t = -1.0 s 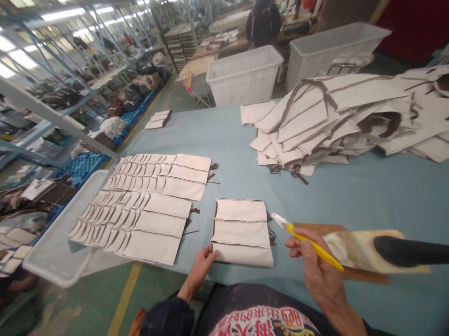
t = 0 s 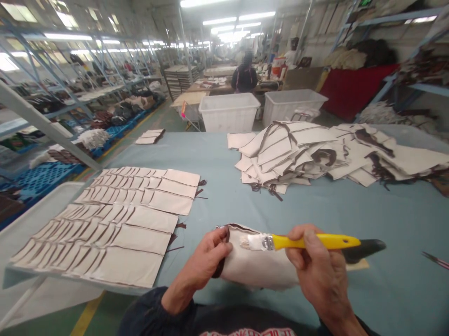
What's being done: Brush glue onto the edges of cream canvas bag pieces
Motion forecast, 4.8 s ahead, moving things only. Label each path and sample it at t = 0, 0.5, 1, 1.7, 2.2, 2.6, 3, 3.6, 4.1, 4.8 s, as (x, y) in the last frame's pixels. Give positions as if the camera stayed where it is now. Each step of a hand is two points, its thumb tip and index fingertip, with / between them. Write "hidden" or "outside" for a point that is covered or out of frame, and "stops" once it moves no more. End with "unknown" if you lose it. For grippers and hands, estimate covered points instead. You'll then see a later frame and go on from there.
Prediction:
yellow-handled glue brush: (298, 243) (294, 250) (311, 272) (307, 288) (297, 277) (318, 256) (283, 260) (295, 264) (291, 248) (278, 250)
cream canvas bag piece with brown trim: (258, 261) (259, 268) (264, 281) (252, 261) (267, 251) (237, 236) (236, 241) stops
left hand: (237, 245)/(244, 239) (238, 255)/(247, 251) (241, 263)/(250, 259) (245, 254)/(251, 252) (240, 252)/(247, 264) (236, 262)/(249, 271) (239, 270)/(250, 278) (235, 267)/(243, 280) (235, 267)/(243, 278) (235, 271)/(239, 282)
right hand: (305, 227)/(291, 240) (288, 246)/(277, 250) (311, 269)/(295, 274) (294, 278)/(283, 284) (295, 270)/(280, 276) (307, 240)/(295, 252) (271, 248)/(269, 267) (286, 251)/(277, 266) (291, 239)/(282, 255) (278, 234)/(273, 251)

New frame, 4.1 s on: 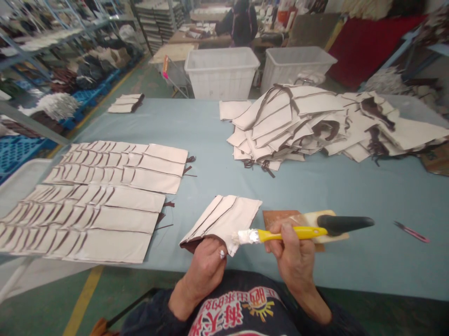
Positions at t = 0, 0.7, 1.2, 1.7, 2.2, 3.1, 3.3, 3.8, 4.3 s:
yellow-handled glue brush: (282, 234) (267, 234) (264, 229) (259, 222) (250, 218) (259, 229) (249, 228) (263, 231) (256, 246)
cream canvas bag piece with brown trim: (223, 221) (221, 221) (213, 229) (213, 222) (226, 244) (237, 250) (236, 253) (233, 246) (213, 229)
left hand: (221, 250)/(228, 262) (221, 252)/(225, 263) (206, 243)/(210, 240) (209, 245)/(210, 238) (217, 258)/(224, 226) (217, 264)/(231, 231) (216, 267)/(231, 233) (212, 256)/(220, 254) (215, 249)/(226, 251)
right hand: (283, 226)/(271, 241) (268, 219)/(261, 233) (267, 215)/(263, 227) (257, 209)/(251, 223) (247, 206)/(243, 222) (248, 224)/(241, 231) (250, 227)/(242, 234) (258, 228)/(247, 232) (250, 239)/(245, 251)

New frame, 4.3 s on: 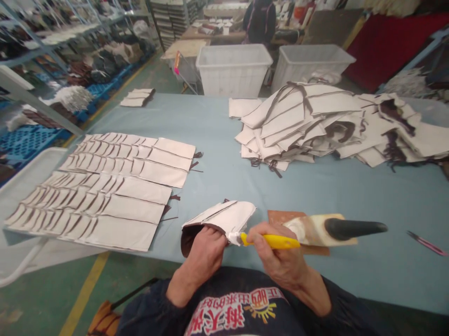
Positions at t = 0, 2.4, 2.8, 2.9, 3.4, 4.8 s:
yellow-handled glue brush: (264, 240) (247, 228) (254, 220) (256, 217) (265, 209) (220, 224)
cream canvas bag piece with brown trim: (219, 222) (230, 244) (233, 236) (233, 235) (241, 235) (202, 248)
left hand: (220, 242)/(230, 245) (205, 254)/(208, 260) (215, 245)/(214, 230) (216, 244)/(215, 228) (226, 242)/(235, 214) (196, 253)/(207, 239)
right hand: (258, 233)/(252, 244) (246, 217)/(248, 224) (256, 208)/(252, 218) (257, 207)/(253, 217) (258, 202)/(251, 213) (221, 219)/(217, 228)

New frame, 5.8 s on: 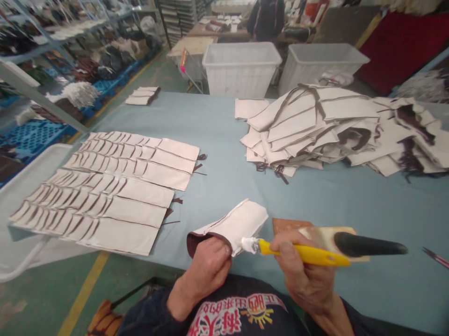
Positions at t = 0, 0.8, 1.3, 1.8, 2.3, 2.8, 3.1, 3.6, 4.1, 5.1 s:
yellow-handled glue brush: (291, 251) (298, 228) (282, 229) (287, 223) (290, 218) (285, 237) (284, 244) (264, 254) (312, 240) (294, 241)
cream canvas bag piece with brown trim: (230, 229) (232, 227) (228, 226) (243, 229) (248, 237) (247, 237) (253, 234) (248, 221) (234, 214) (233, 216)
left hand: (226, 253)/(232, 265) (230, 244)/(237, 244) (211, 218)/(217, 219) (230, 231)/(235, 221) (235, 234)/(246, 224) (235, 236)/(247, 228) (233, 230)/(242, 219) (233, 228)/(240, 234) (228, 234)/(245, 231) (226, 241)/(233, 249)
right hand: (280, 245)/(271, 256) (301, 217)/(287, 228) (288, 215)/(276, 226) (285, 214)/(272, 226) (283, 213)/(270, 219) (280, 226)/(267, 232) (278, 240)/(267, 245) (261, 254)/(248, 252) (300, 230)/(287, 238) (288, 232)/(273, 243)

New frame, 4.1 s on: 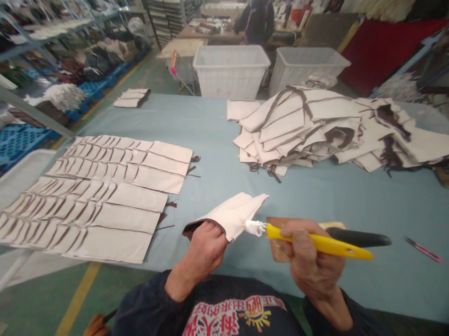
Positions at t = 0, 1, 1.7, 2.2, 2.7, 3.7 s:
yellow-handled glue brush: (303, 239) (286, 240) (286, 243) (291, 244) (275, 244) (288, 235)
cream canvas bag piece with brown trim: (228, 216) (227, 218) (227, 218) (227, 220) (228, 218) (248, 249)
left hand: (222, 237)/(239, 232) (221, 244)/(228, 251) (221, 245)/(228, 252) (222, 246)/(228, 254) (226, 243)/(232, 251) (230, 248)/(238, 242)
right hand: (291, 229)/(280, 238) (280, 231)/(267, 243) (275, 236)/(265, 245) (279, 234)/(268, 245) (275, 236)/(263, 247) (276, 228)/(263, 234)

